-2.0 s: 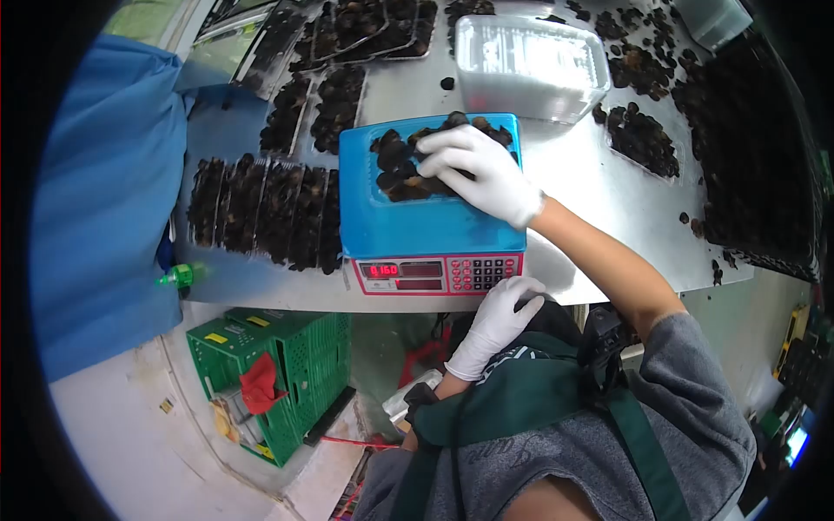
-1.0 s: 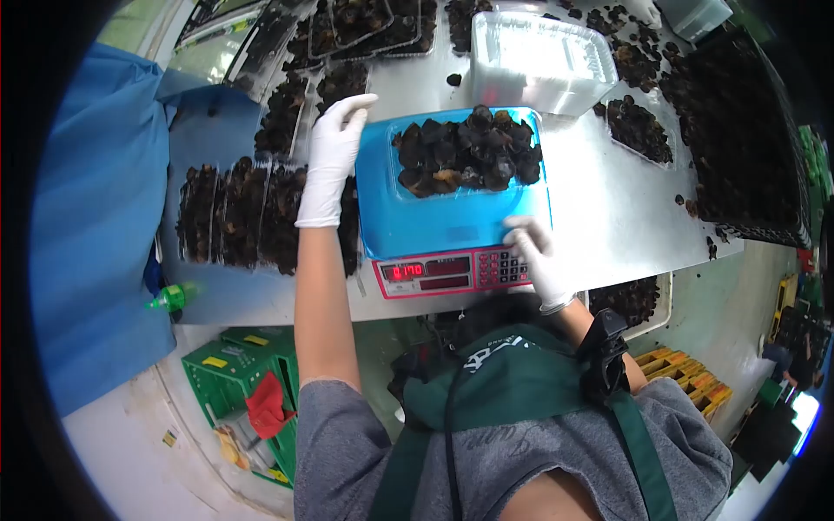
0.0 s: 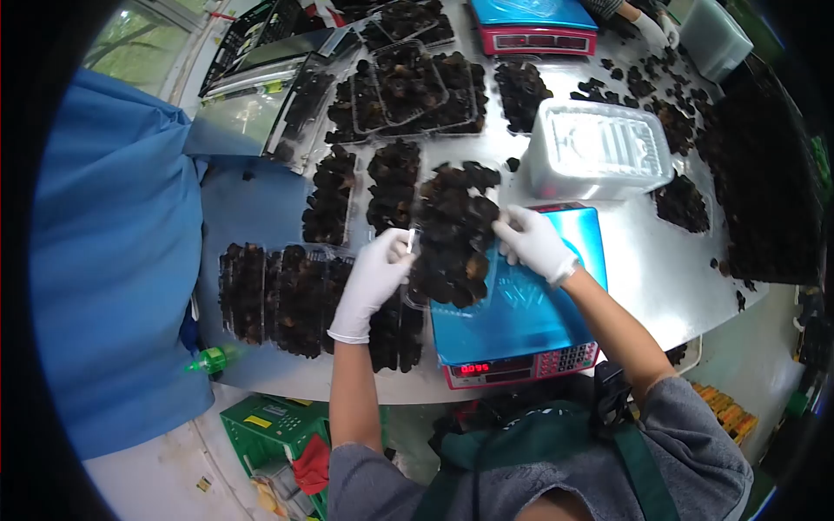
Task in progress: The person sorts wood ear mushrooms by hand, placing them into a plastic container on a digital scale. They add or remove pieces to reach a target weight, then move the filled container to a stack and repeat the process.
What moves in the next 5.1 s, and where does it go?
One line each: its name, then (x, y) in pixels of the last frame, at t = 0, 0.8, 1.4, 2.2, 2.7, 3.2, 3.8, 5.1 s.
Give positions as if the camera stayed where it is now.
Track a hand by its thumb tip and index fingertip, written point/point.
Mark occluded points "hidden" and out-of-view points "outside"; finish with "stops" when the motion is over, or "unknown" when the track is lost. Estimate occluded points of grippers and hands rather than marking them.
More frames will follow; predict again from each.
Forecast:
clear plastic tray of wood ear mushrooms: (455, 234) (361, 194) stops
clear plastic tray of wood ear mushrooms: (682, 203) (682, 203) (671, 201) (692, 254) (567, 297) (555, 297) stops
left hand: (410, 256)/(412, 242) (327, 213)/(330, 206) (413, 280)/(428, 253) (536, 328)/(541, 302) (513, 340)/(499, 309) (431, 374)/(419, 354) (514, 316)/(512, 290) (466, 363)/(450, 348)
right hand: (494, 225)/(502, 235) (393, 180)/(399, 181) (681, 217)/(668, 225) (708, 280)/(704, 263) (591, 336)/(597, 339) (685, 188)/(691, 174) (633, 296)/(638, 281) (645, 287)/(644, 264)

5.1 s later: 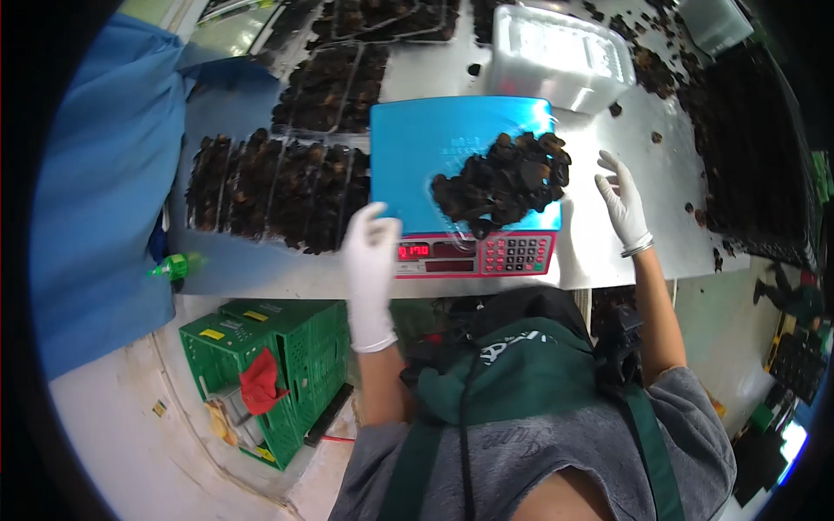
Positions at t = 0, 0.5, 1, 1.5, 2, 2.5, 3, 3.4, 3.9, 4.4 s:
clear plastic tray of wood ear mushrooms: (502, 182) (451, 182) (234, 186) (241, 180) stops
clear ribbed plastic tray: hidden hidden hidden hidden (561, 48) (589, 79) (467, 165) stops
left hand: (395, 223)/(382, 207) (401, 238)/(392, 232) (220, 246)/(219, 245) (211, 243)/(212, 242) (237, 266)/(236, 253) (286, 246)/(283, 230) (589, 206)/(598, 201) (613, 186)/(605, 151) stops
right hand: (600, 176)/(601, 157) (522, 142)/(514, 132) (255, 122)/(252, 118) (310, 86)/(303, 80) (559, 74)/(560, 71) (542, 90)/(543, 88) (610, 176)/(615, 159) (672, 74)/(676, 68) (662, 124)/(666, 106) (634, 99)/(630, 82)

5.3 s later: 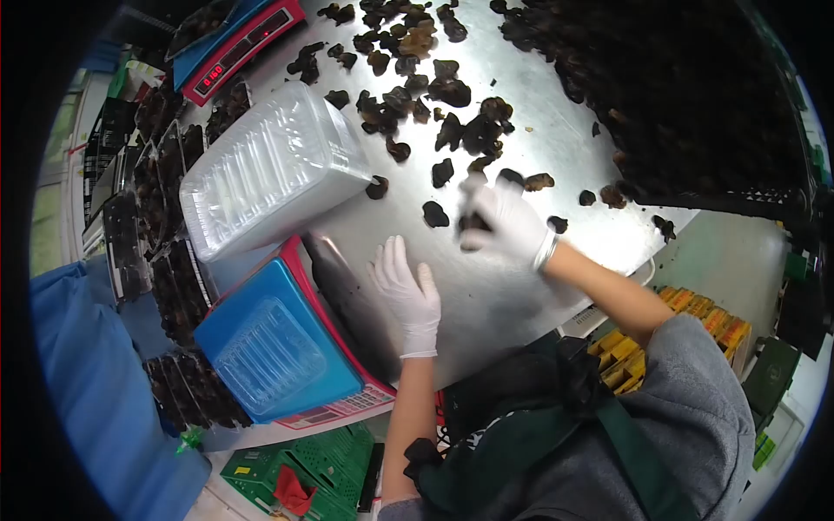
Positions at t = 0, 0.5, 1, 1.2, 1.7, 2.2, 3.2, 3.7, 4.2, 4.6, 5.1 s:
small handful of wood ear mushrooms: hidden (470, 280) (470, 280) (470, 280) (470, 280) (439, 284) (435, 293) stops
left hand: (427, 263)/(398, 237) (394, 280)/(371, 257) (430, 281)/(400, 255) (425, 283)/(396, 261) (412, 290)/(396, 266) (405, 293)/(411, 256) (377, 251)/(364, 241) (419, 182)/(383, 173) (423, 189)/(415, 150) (419, 202)/(417, 165) (419, 203)/(418, 166)
right hand: (467, 237)/(468, 213) (423, 227)/(417, 196) (480, 241)/(475, 213) (449, 169)/(450, 146) (660, 265)/(669, 265) (443, 302)/(437, 257) (409, 92)/(409, 81) (654, 253)/(659, 252) (543, 189)/(534, 165) (375, 92)/(368, 71) (544, 117)/(551, 108)

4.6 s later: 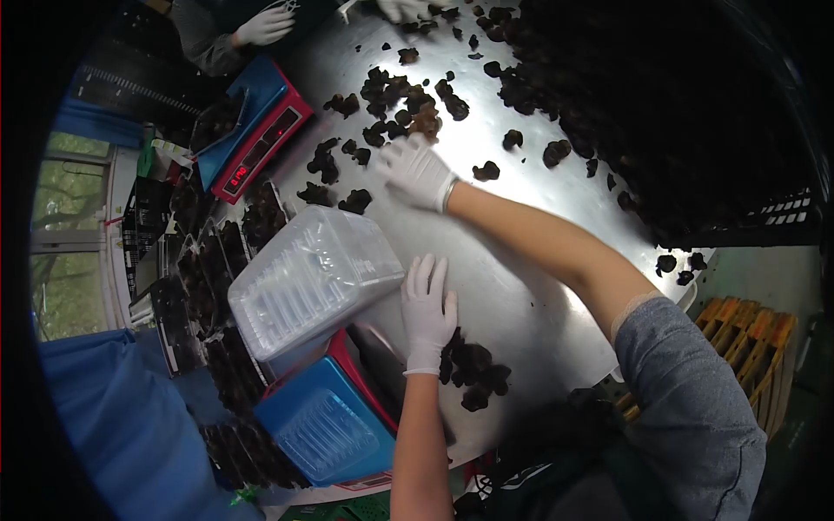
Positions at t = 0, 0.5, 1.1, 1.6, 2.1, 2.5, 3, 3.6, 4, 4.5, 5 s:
small handful of wood ear mushrooms: (472, 370) (472, 370) (472, 370) (472, 370) (472, 370) (472, 370) (474, 372) (405, 428) (321, 441) (326, 434) (326, 434)
left hand: (450, 291)/(443, 258) (450, 292)/(444, 258) (451, 292)/(446, 259) (452, 293)/(446, 261) (457, 284)/(451, 257) (420, 374)/(417, 339) (488, 391)/(433, 367) (408, 444)/(378, 421) (321, 452)/(288, 438) (496, 335)/(484, 307) (481, 309)/(465, 286)
right hand: (393, 188)/(382, 168) (556, 184)/(562, 172) (621, 309)/(618, 284) (625, 262)/(639, 234) (643, 315)/(641, 302) (506, 330)/(501, 310) (503, 379)/(455, 353) (413, 447)/(389, 434) (348, 455)/(321, 436) (626, 274)/(649, 249) (638, 75)/(661, 57)

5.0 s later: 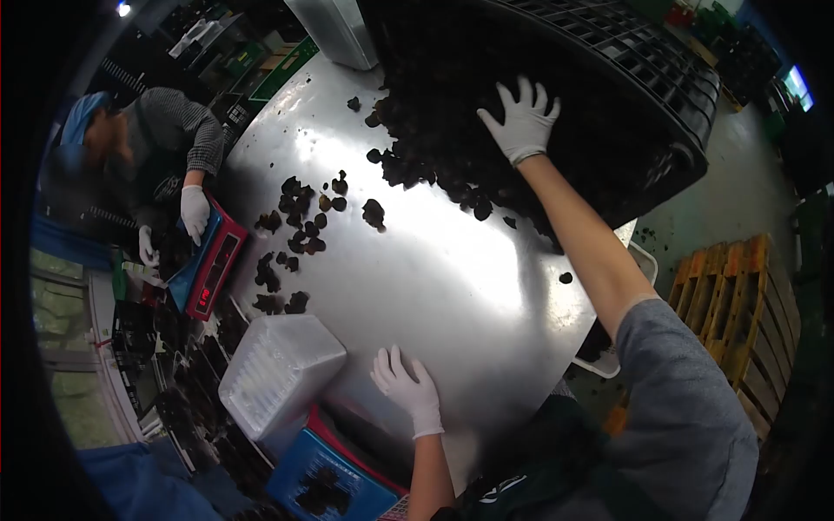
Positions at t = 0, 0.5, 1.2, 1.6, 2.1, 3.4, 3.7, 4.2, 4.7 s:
left hand: (415, 362)/(394, 348) (414, 363)/(394, 348) (407, 365)/(387, 349) (412, 373)/(389, 358) (409, 405)/(386, 392) (427, 375)/(420, 365) (406, 393)/(392, 381) (419, 325)/(412, 312) (421, 311)/(397, 284)
right hand: (482, 114)/(499, 83) (462, 130)/(464, 128) (462, 338)/(445, 318) (462, 359)/(448, 326) (428, 310)/(422, 276) (472, 368)/(461, 352) (463, 331)/(455, 322) (461, 269)/(456, 236) (475, 296)/(466, 264)

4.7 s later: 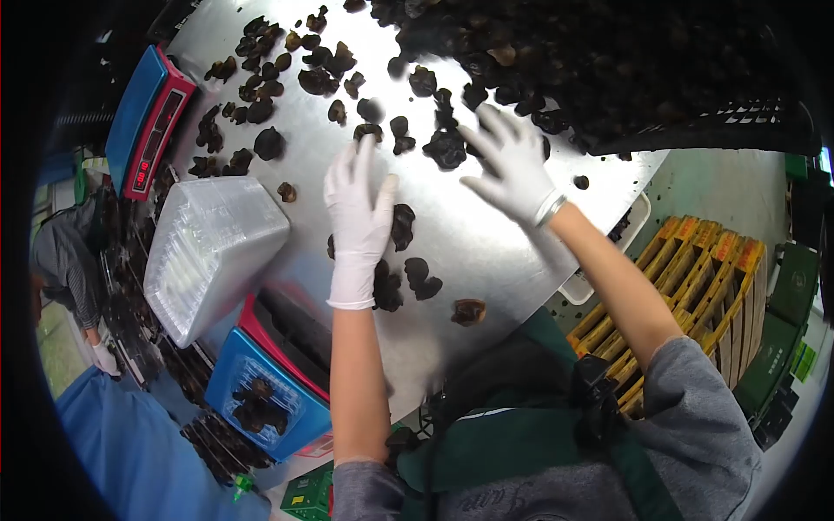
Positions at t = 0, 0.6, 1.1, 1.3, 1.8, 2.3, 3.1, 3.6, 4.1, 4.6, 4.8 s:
large handful of wood ear mushrooms: (395, 267) (395, 267) (395, 267) (395, 267) (395, 267) (395, 267) (324, 362) (246, 420) (243, 430) stops
dark wood ear mushroom piece: hidden hidden (451, 257) (603, 220) hidden hidden hidden hidden hidden hidden hidden
left hand: (395, 179)/(368, 138) (324, 287)/(315, 266) (342, 329)/(329, 312) (334, 317)/(320, 300) (348, 264)/(323, 233) (413, 347)/(334, 322) (347, 362)/(292, 334) (265, 434)/(228, 418) (264, 451)/(241, 448) (272, 426)/(261, 429) (254, 443)/(247, 441)
right hand: (470, 173)/(467, 128) (411, 226)/(392, 198) (455, 268)/(446, 248) (587, 229)/(604, 206) (387, 210)/(388, 166) (485, 322)/(435, 263) (351, 361)/(307, 335) (280, 403)/(230, 386) (392, 280)/(387, 256) (297, 401)/(268, 396) (276, 411)/(259, 406)

